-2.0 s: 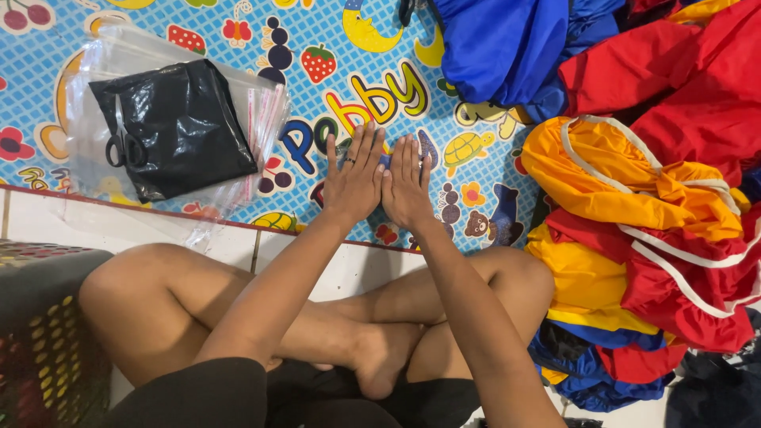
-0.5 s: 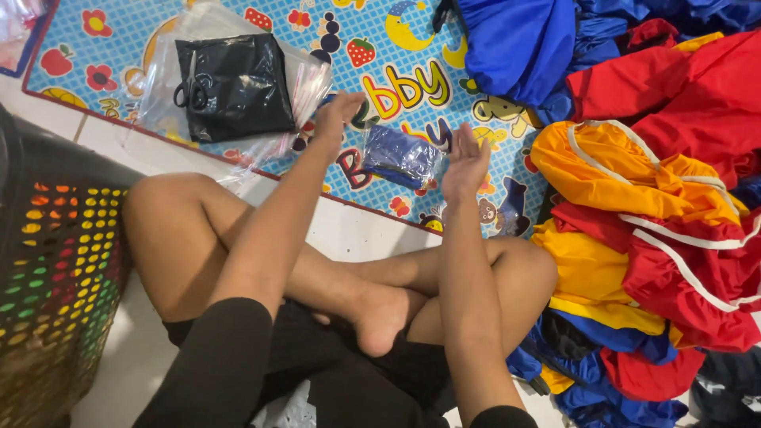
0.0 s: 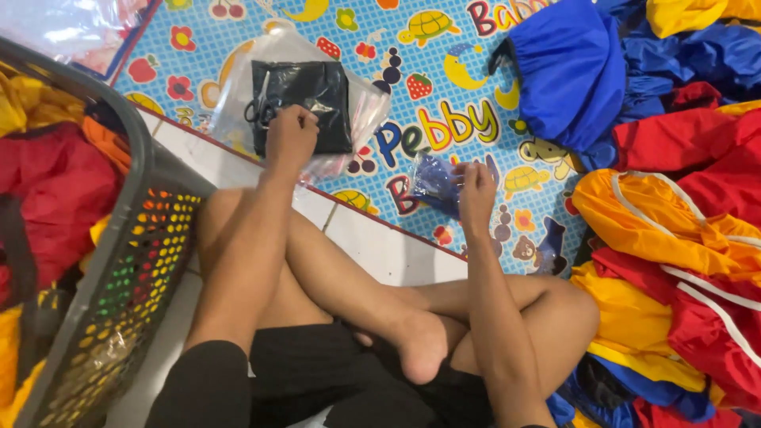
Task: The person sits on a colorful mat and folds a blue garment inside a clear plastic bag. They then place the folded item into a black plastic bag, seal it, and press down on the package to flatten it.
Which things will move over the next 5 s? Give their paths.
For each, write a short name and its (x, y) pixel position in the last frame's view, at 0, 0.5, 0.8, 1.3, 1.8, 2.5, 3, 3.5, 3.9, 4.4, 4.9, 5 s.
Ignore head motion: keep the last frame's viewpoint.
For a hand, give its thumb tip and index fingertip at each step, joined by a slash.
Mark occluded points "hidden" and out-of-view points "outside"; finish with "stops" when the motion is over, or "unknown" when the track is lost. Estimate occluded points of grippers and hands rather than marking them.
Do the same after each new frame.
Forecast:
black plastic mailer bag: hidden hidden hidden (307, 100) (343, 97) (410, 197) (370, 178) (393, 168) (385, 162) (363, 180) stops
left hand: (311, 117)/(315, 122) (315, 103)/(310, 108) (306, 98)/(305, 102) (296, 94)/(298, 98) (296, 87)/(295, 92) (404, 158)/(401, 170) (345, 137)/(335, 132) (403, 169)/(403, 163) (393, 177)/(391, 157) (379, 191)/(380, 177) (379, 193)/(406, 180) (383, 191)/(409, 173)
right hand: (470, 167)/(457, 169) (350, 125)/(344, 125) (326, 111)/(335, 110) (331, 110)/(339, 111) (373, 87)/(369, 92) (470, 194)/(452, 196) (426, 207)/(425, 193) (439, 194)/(445, 194) (421, 227)/(424, 227) (407, 240)/(409, 237) (406, 237)/(407, 213) (407, 235)/(409, 209)

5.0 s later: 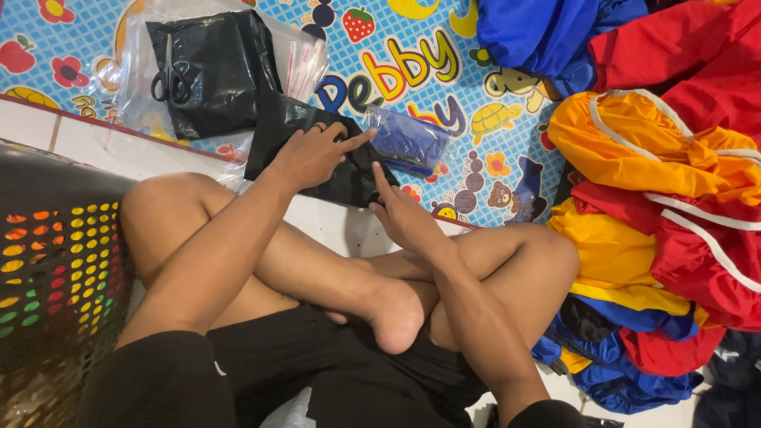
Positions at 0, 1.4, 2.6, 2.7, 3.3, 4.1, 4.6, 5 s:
folded blue garment in clear plastic bag: (408, 141) (408, 141) (408, 141) (408, 141) (403, 142) (401, 157) (419, 145) (415, 146)
black plastic mailer bag: (317, 150) (294, 178) (294, 175) (295, 174) (283, 145) (275, 141) stops
left hand: (342, 156)/(370, 131) (333, 153)/(330, 162) (329, 163)/(344, 148) (336, 166)/(348, 146) (321, 136)/(323, 119) (382, 158)/(371, 167) (408, 149)/(393, 152) (402, 136)/(394, 136)
right hand: (376, 205)/(375, 174) (361, 210)/(362, 182) (354, 196)/(366, 162) (353, 199)/(362, 165) (416, 160)/(411, 148) (417, 146)/(427, 155) (430, 131)/(427, 143) (415, 146)/(418, 143)

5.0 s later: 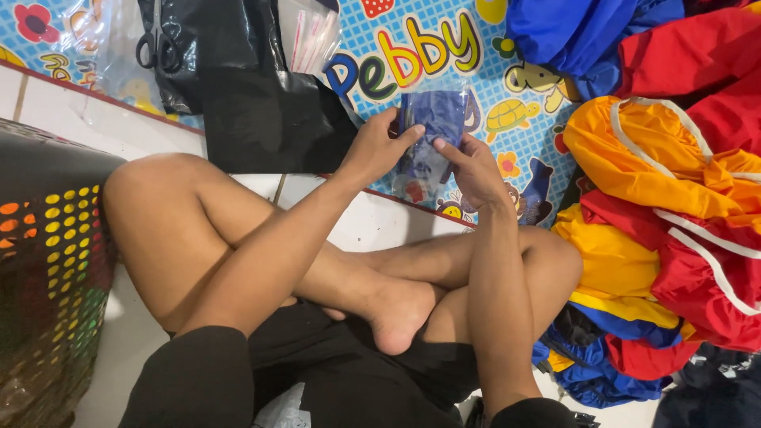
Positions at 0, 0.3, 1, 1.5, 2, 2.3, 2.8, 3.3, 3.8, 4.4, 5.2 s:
folded blue garment in clear plastic bag: (430, 134) (428, 144) (425, 152) (407, 88) (407, 98) (413, 89) (420, 90) (414, 90) (421, 110) (409, 102) (420, 93)
left hand: (423, 127)/(410, 123) (448, 132)/(418, 125) (435, 121)/(421, 145) (390, 78)/(392, 94) (393, 87)/(400, 94) (417, 91)/(406, 92) (426, 98)/(413, 103) (414, 90)/(408, 91) (411, 97)/(413, 84) (385, 77)/(381, 79) (393, 74)/(390, 78)
right hand: (435, 139)/(437, 135) (443, 136)/(439, 127) (463, 125)/(454, 130) (496, 113)/(433, 120) (446, 133)/(438, 130) (474, 112)/(447, 120) (446, 118)/(449, 119) (504, 115)/(461, 109) (466, 118)/(444, 130) (493, 117)/(449, 124) (430, 120)/(437, 123)

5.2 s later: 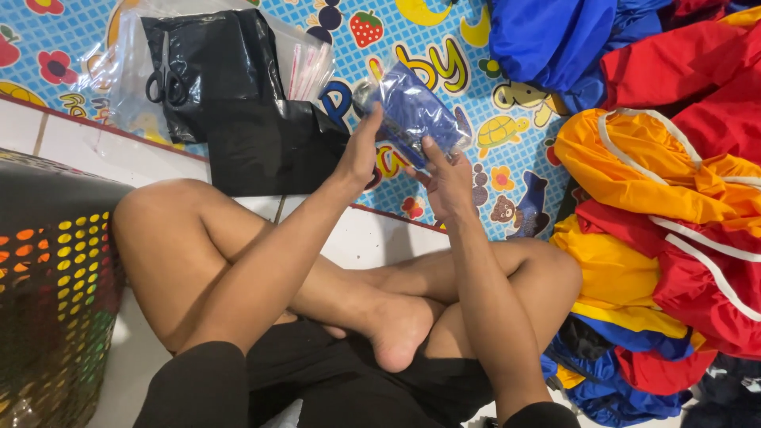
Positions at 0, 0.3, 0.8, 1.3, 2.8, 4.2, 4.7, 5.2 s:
folded blue garment in clear plastic bag: (416, 115) (435, 122) (416, 135) (406, 171) (422, 147) (411, 161) hidden hidden
black plastic mailer bag: (278, 147) (296, 149) (309, 152) (306, 132) (342, 121) (359, 110) (374, 102) (387, 118)
left hand: (386, 97)/(386, 102) (306, 136)/(309, 141) (328, 141)/(349, 126) (360, 133)/(355, 94) (390, 143)/(387, 144) (372, 104)/(346, 118) (397, 123)/(371, 126) (369, 98)/(359, 101)
right hand: (424, 139)/(432, 142) (442, 145)/(452, 143) (428, 162)/(434, 152) (425, 180)/(436, 169) (415, 155)/(429, 157) (411, 143)/(411, 149) (414, 143)/(416, 155) (408, 152)/(415, 138)

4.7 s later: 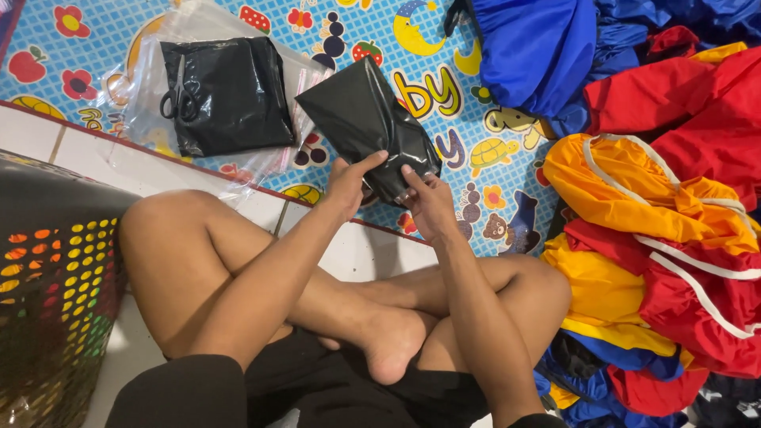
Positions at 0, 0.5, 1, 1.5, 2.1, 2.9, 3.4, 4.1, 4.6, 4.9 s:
black plastic mailer bag: (370, 131) (380, 145) (382, 143) (373, 139) (378, 138) (356, 142) (376, 149) stops
left hand: (392, 150)/(369, 153) (366, 128)/(358, 130) (368, 127)/(349, 137) (366, 121)/(339, 127) (354, 117)/(343, 117) (354, 119)/(328, 131) (366, 122)/(328, 111) (408, 195)/(392, 143) (400, 230)/(392, 144) (400, 230)/(391, 143)
right hand: (409, 169)/(411, 180) (403, 177)/(410, 164) (413, 177)/(418, 165) (442, 162)/(429, 163) (486, 161)/(484, 152) (408, 221)/(406, 216) (425, 206)/(434, 202) (431, 201)/(435, 199) (442, 201)/(440, 197) (428, 203)/(438, 199)

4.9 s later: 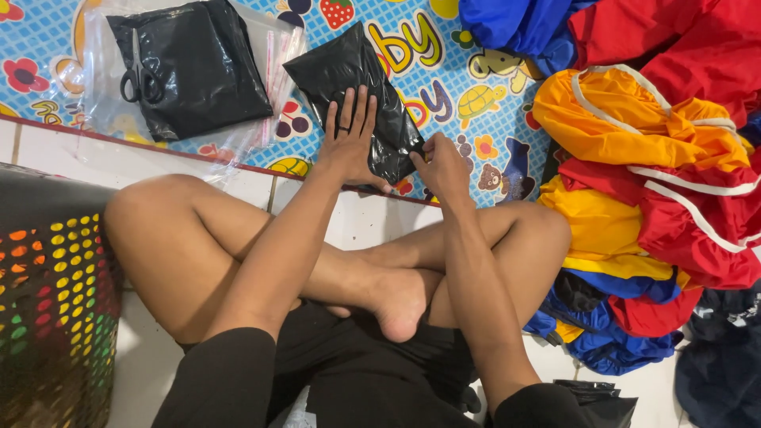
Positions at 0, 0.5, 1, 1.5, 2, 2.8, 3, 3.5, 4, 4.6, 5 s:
black plastic mailer bag: (356, 105) (363, 106) (384, 118) (376, 121) (380, 130) (381, 133) (382, 132) (382, 134) (383, 135) (383, 131) (387, 138)
left hand: (390, 190)/(372, 99) (387, 195)/(378, 101) (383, 202)/(387, 113) (368, 120)/(358, 90) (376, 106)/(374, 74) (375, 113)/(365, 78) (375, 112)/(365, 77) (375, 112)/(366, 78) (375, 112)/(365, 79) (373, 85)/(358, 61) (388, 95)/(374, 61)
right hand: (416, 158)/(425, 153) (434, 165)/(433, 165) (436, 188)/(439, 193) (400, 115)/(395, 105) (393, 98)/(406, 75) (384, 109)/(404, 82) (383, 110)/(403, 83) (384, 109)/(401, 83) (383, 109)/(401, 83) (418, 92)/(422, 69) (402, 101)/(418, 75)

